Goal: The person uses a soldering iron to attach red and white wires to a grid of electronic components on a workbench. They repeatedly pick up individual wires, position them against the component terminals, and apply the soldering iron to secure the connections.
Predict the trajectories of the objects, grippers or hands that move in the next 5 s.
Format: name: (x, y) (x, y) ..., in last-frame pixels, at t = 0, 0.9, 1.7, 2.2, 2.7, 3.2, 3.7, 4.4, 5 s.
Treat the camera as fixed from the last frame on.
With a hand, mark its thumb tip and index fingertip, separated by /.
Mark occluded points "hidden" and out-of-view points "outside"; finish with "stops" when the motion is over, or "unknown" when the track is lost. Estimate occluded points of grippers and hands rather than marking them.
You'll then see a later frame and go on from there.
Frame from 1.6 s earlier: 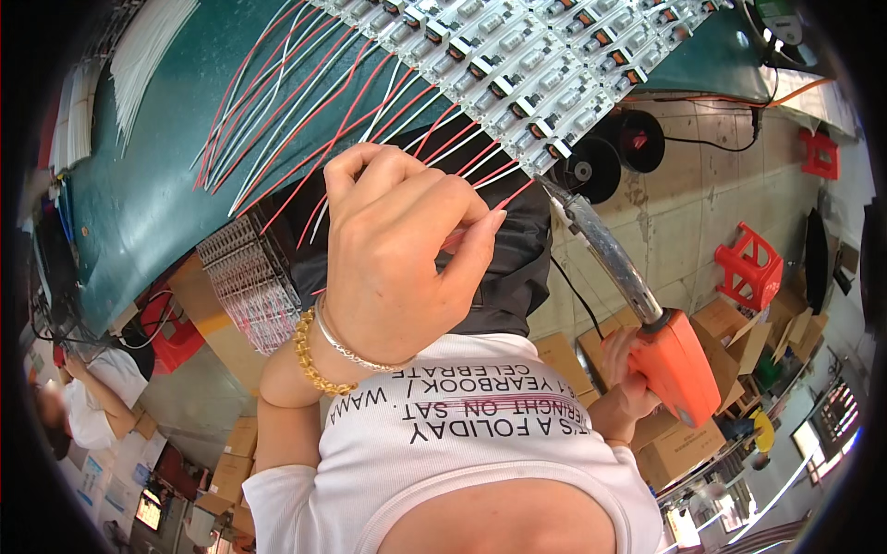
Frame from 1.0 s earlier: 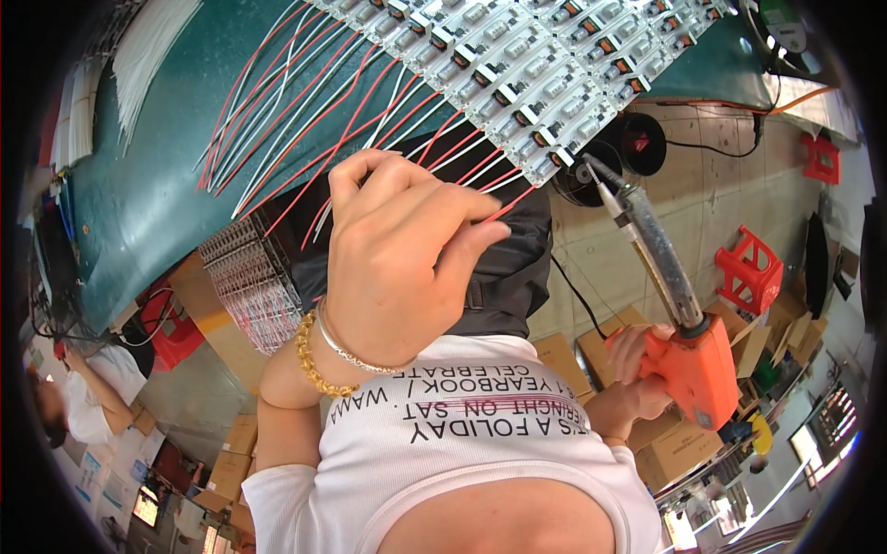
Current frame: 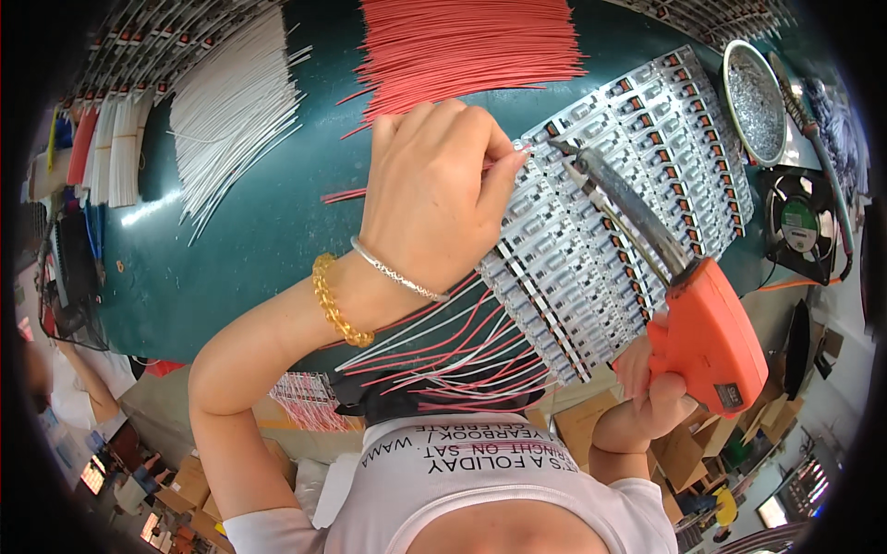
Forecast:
orange soldering gun: (703, 305) (689, 316) (693, 335) (680, 336) (680, 339) (708, 340) (701, 348) (677, 353) (694, 362)
small bunch of red wires: (423, 180) hidden (442, 199) (436, 199) (437, 196) (433, 203) hidden hidden hidden
small bunch of red wires: hidden hidden hidden hidden hidden hidden (444, 211) (439, 220) (462, 234)
right hand: (674, 382)/(670, 309) (661, 393)/(659, 315) (658, 384)/(660, 329) (625, 406)/(635, 335) (641, 401)/(642, 331) (671, 397)/(667, 322) (660, 408)/(656, 325) (635, 416)/(633, 357) (654, 420)/(647, 340)

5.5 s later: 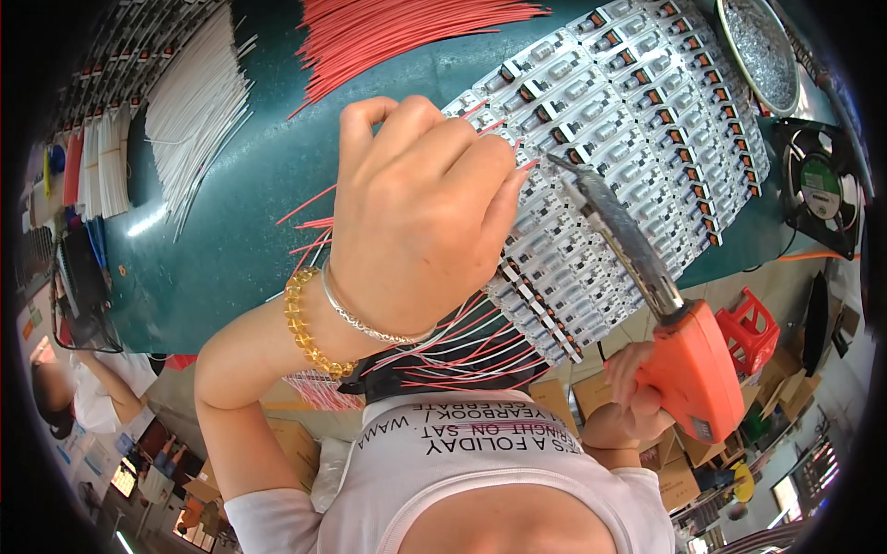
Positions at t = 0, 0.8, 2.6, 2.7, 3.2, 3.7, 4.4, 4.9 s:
orange soldering gun: (687, 342) (679, 328) (686, 346) (686, 347) (697, 345) (708, 348) (702, 367) (677, 362)
small bunch of red wires: (416, 201) (430, 190) (432, 218) (431, 218) (410, 207) (428, 211) stops
single red wire: hidden hidden hidden hidden hidden (372, 80) (358, 115) (358, 115)
left hand: (499, 174)/(491, 187) (492, 172)/(483, 177) (517, 196)/(512, 205) (516, 199)/(513, 204) (267, 237)/(267, 227) (254, 126)/(254, 118) (526, 228)/(538, 228) (537, 205)/(535, 212)
right hand: (639, 412)/(642, 335) (631, 396)/(635, 331) (649, 411)/(651, 328) (649, 411)/(652, 328) (656, 403)/(658, 323) (663, 410)/(663, 323) (653, 424)/(660, 336) (636, 412)/(623, 371)

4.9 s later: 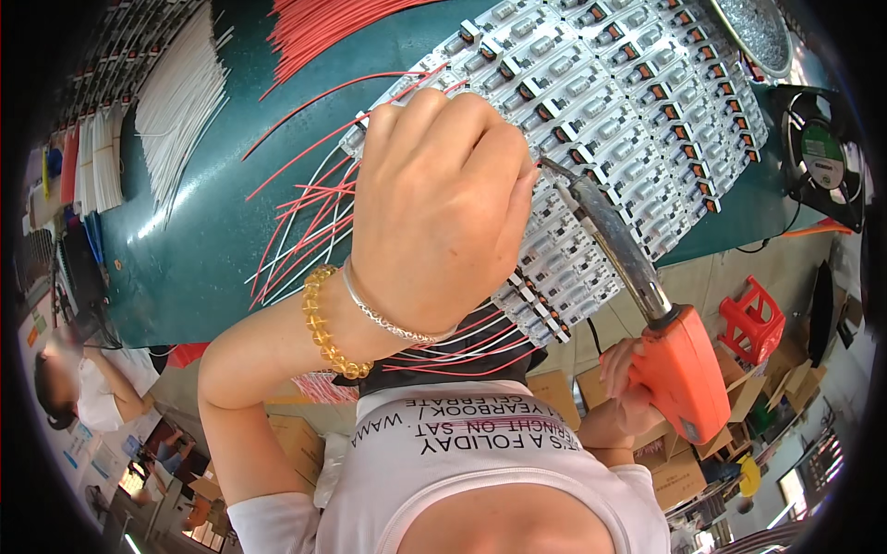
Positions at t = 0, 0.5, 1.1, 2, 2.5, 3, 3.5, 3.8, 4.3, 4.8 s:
orange soldering gun: (678, 345) (682, 348) (699, 338) (670, 355) (677, 359) (692, 346) (704, 375) (679, 379) (680, 382) (688, 390)
single red wire: (328, 91) (328, 91) (407, 75) (440, 204) (447, 207) hidden hidden hidden hidden hidden
small bunch of red wires: hidden hidden hidden hidden hidden outside (473, 234) (479, 244) (479, 248) (489, 262)
left hand: (512, 172)/(507, 177) (507, 173)/(506, 177) (378, 74)/(390, 57) (504, 195)/(517, 195) (511, 196)/(517, 195) outside (486, 218)/(494, 216) (491, 231)/(506, 224) (491, 235)/(505, 229) (512, 245)/(526, 243)
right hand: (634, 400)/(620, 355) (634, 402)/(637, 335) (650, 391)/(658, 314) (619, 408)/(620, 359) (640, 412)/(620, 358) (648, 393)/(659, 322) (656, 423)/(665, 338) (639, 421)/(613, 386) (616, 407)/(614, 385) (638, 432)/(645, 358)

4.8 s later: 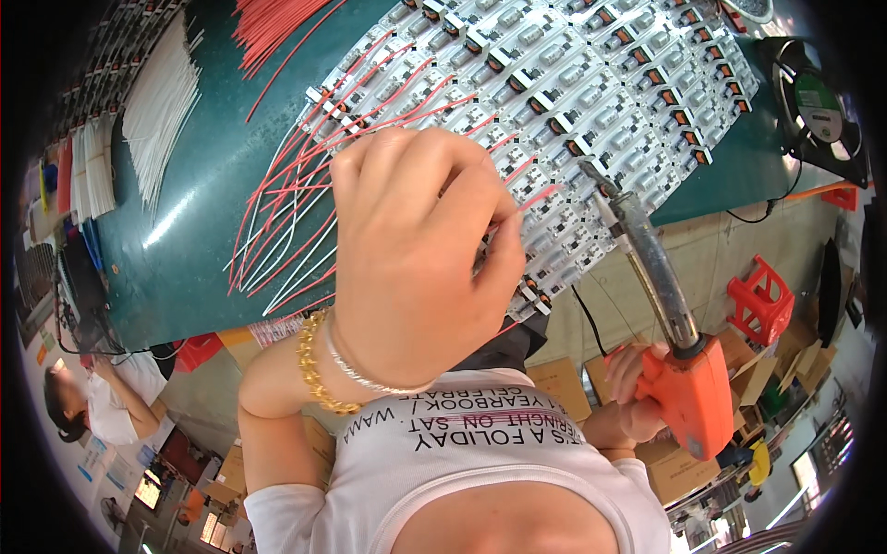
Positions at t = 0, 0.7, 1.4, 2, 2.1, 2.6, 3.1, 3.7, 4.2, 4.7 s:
orange soldering gun: (694, 371) (684, 377) (678, 377) (681, 390) (678, 385) (703, 359) (706, 339) (703, 386) (678, 382) (680, 388)
small bunch of red wires: (471, 238) (464, 240) (465, 248) (470, 255) (470, 255) (462, 239) (454, 224) hidden hidden hidden
small bunch of red wires: hidden hidden hidden hidden hidden hidden outside (521, 261) (525, 266) (525, 267)
left hand: (483, 211)/(494, 205) (488, 204)/(495, 207) (512, 221)/(521, 222) (511, 220)/(522, 221) (514, 221)/(526, 221) (485, 138)/(488, 130) outside (536, 240)/(530, 250) (532, 244)/(534, 261) (528, 245)/(529, 263)
right hand: (640, 418)/(646, 337) (618, 406)/(624, 366) (626, 423)/(627, 370) (618, 425)/(622, 374) (617, 423)/(623, 370) (654, 405)/(668, 323) (656, 381)/(670, 312) (645, 426)/(659, 355) (644, 432)/(628, 387) (626, 431)/(626, 382)

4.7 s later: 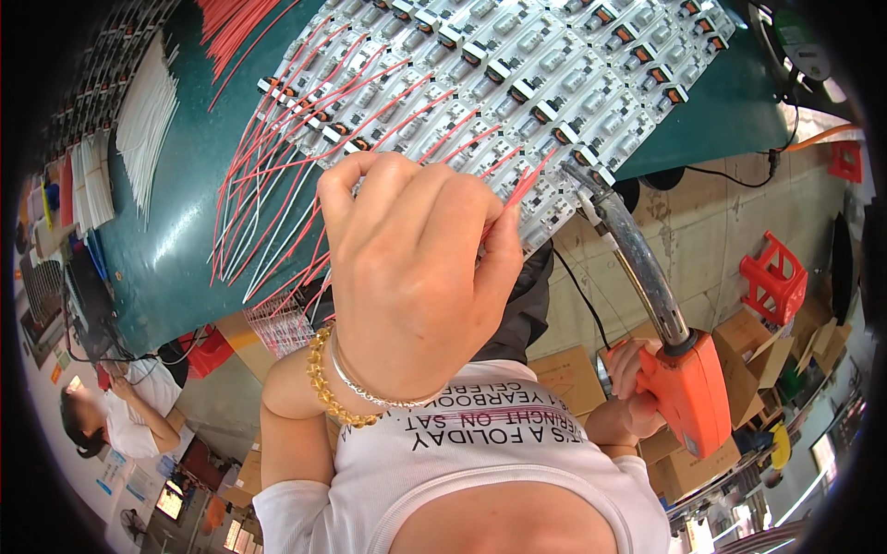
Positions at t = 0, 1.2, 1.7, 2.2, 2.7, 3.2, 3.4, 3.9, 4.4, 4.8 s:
orange soldering gun: (689, 367) (669, 374) (689, 377) (695, 383) (688, 374) (685, 376) (683, 376) (689, 378) (689, 377) (683, 369)
small bunch of red wires: (485, 233) (474, 241) (484, 245) (506, 260) (504, 252) (506, 251) (508, 252) (503, 251) stops
left hand: (489, 210)/(487, 227) (482, 224)/(486, 231) (487, 223)/(490, 228) (531, 223)/(529, 239) (535, 216)/(537, 229) (537, 220)/(539, 229) (544, 223)/(541, 230) (541, 222)/(536, 227) stops
right hand: (629, 416)/(631, 363) (614, 413)/(628, 367) (644, 422)/(641, 351) (655, 431)/(663, 346) (646, 420)/(657, 366) (645, 420)/(653, 365) (644, 420)/(649, 367) (642, 428)/(648, 371) (640, 420)/(647, 364) (647, 412)/(647, 353)

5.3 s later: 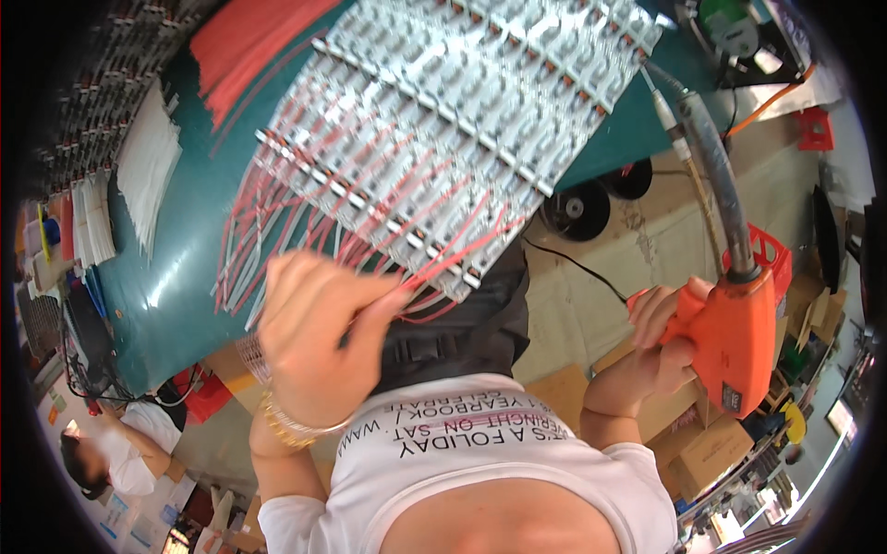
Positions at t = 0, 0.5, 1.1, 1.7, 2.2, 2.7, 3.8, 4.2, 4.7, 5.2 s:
orange soldering gun: (739, 310) (773, 37) (776, 122) (620, 122) (584, 121) (640, 147) (617, 161) (668, 188) (622, 190) (638, 193)
small bunch of red wires: (423, 274) (260, 31) hidden hidden hidden hidden hidden hidden hidden hidden
small bunch of white wires: hidden hidden (155, 148) (251, 131) (274, 136) (274, 139) (283, 144) (284, 143) (296, 149) (274, 161)
left hand: (393, 293)/(385, 289) (254, 33)/(257, 35) (161, 143)/(156, 140) (271, 108)/(264, 115) (294, 115)/(282, 124) (293, 117)/(284, 123) (306, 117)/(289, 127) (309, 120)/(294, 125) (317, 125)/(301, 131) (295, 116)/(284, 122)
right hand: (684, 359)/(697, 261) (738, 63)/(729, 49) (735, 198)/(735, 128) (575, 254)/(592, 153) (557, 238)/(575, 172) (609, 246)/(617, 182) (577, 270)/(594, 207) (629, 282)/(626, 211) (577, 304)/(595, 228) (593, 303)/(598, 209)

